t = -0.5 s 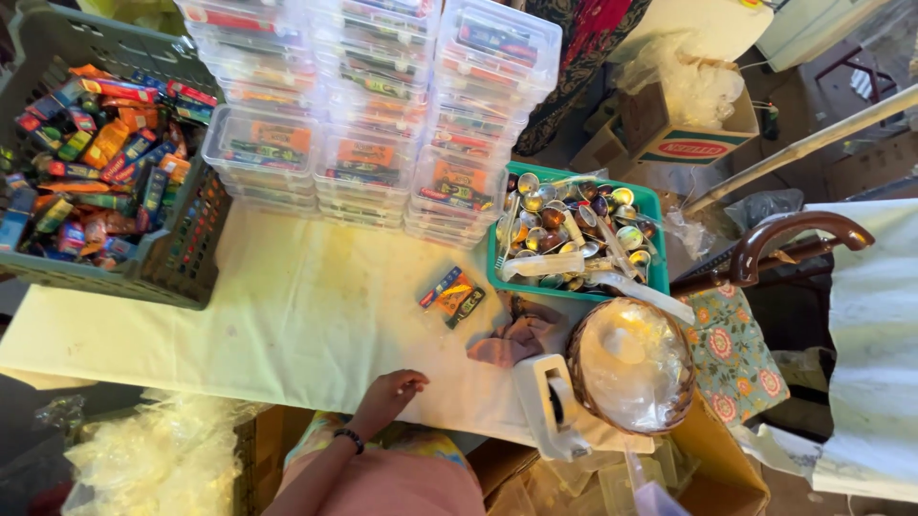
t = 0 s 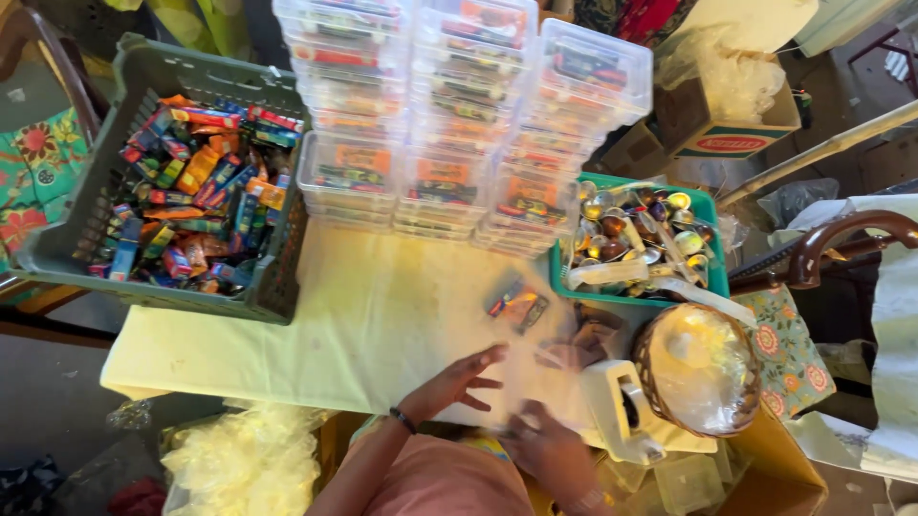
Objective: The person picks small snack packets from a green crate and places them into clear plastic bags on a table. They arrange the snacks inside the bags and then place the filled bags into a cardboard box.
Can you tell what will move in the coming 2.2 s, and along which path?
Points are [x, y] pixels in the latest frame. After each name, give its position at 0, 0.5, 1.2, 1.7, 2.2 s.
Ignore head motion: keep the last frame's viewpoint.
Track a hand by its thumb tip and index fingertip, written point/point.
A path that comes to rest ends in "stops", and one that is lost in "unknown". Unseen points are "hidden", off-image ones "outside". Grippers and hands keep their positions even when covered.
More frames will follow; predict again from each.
clear plastic box with snack packets: [522, 376] [415, 356] [421, 313] [419, 320] [419, 324]
left hand: [483, 361]/[500, 346] [426, 338]/[437, 315] [405, 320]/[410, 297] [403, 333]/[418, 302] [373, 278]/[389, 281]
right hand: [504, 441]/[513, 427] [412, 399]/[404, 388] [439, 302]/[447, 291] [434, 333]/[431, 309] [489, 292]/[476, 286]

